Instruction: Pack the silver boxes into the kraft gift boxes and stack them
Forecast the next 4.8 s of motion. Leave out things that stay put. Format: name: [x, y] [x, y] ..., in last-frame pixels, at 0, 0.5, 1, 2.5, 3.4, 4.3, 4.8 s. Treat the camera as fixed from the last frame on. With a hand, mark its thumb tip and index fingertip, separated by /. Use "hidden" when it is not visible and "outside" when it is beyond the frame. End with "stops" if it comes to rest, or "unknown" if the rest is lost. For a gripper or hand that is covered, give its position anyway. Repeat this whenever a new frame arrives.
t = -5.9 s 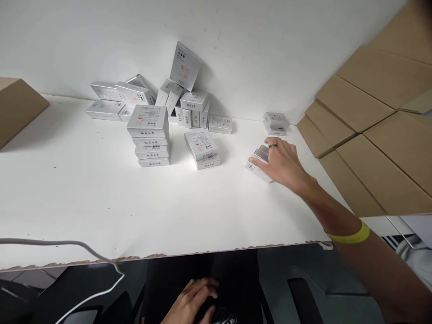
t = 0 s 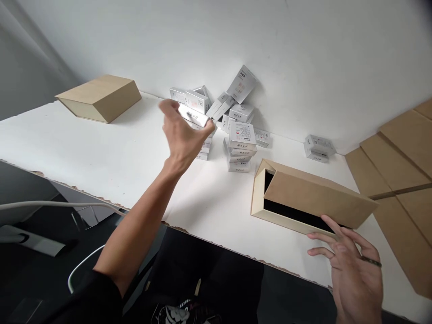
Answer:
kraft gift box: [307, 200] [305, 199] [298, 174] [298, 190] [298, 180] [295, 186] [297, 179]
silver box: [194, 115] [249, 179] [323, 197] [277, 201] hidden hidden hidden
silver box: [208, 138] [208, 138] [208, 138] [221, 103] [293, 202] [282, 199] [279, 197]
silver box: [205, 148] [205, 148] [205, 148] [205, 148] [205, 148] [247, 128] [311, 204]
left hand: [208, 124]/[182, 108] [280, 199]/[242, 159] [326, 224]/[333, 197] [246, 127]/[229, 94] [302, 206]/[303, 185] [261, 145]/[244, 112] [310, 218]/[332, 187]
right hand: [337, 242]/[338, 234] [310, 230]/[318, 215] [339, 220]/[325, 210] [321, 228]/[319, 224] [322, 228]/[319, 224] [327, 232]/[336, 220] [309, 233]/[340, 212]

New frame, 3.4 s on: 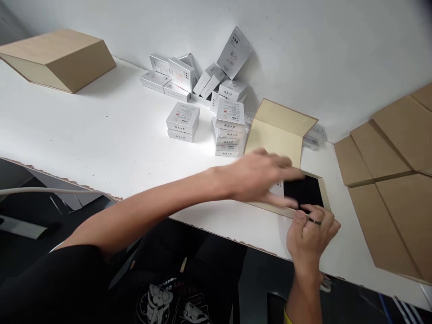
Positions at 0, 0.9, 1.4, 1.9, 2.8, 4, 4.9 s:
silver box: [276, 187] [266, 185] [263, 183] [259, 180] [259, 207] stops
silver box: [183, 118] [224, 95] [293, 189] [286, 184] [296, 198] hidden hidden
silver box: [181, 135] [181, 135] [181, 135] [181, 135] [189, 125] [305, 198] [306, 200]
left hand: [283, 191]/[287, 171] [242, 120]/[221, 73] [290, 203]/[316, 172] [272, 204]/[268, 172] [199, 142]/[181, 112] [266, 220]/[288, 184] [270, 209]/[281, 187]
right hand: [301, 213]/[300, 209] [305, 216]/[315, 205] [288, 218]/[320, 197] [281, 197]/[269, 172] [308, 234]/[299, 219] [352, 270]/[368, 243] [307, 215]/[297, 186]

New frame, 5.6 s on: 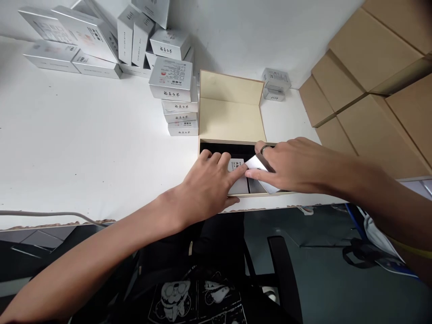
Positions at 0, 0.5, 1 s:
silver box: [262, 175] [265, 174] [270, 177]
left hand: [237, 196]/[241, 168] [237, 197]/[236, 159] [238, 197]/[238, 159]
right hand: [245, 172]/[263, 168] [269, 201]/[271, 174] [266, 202]/[252, 170]

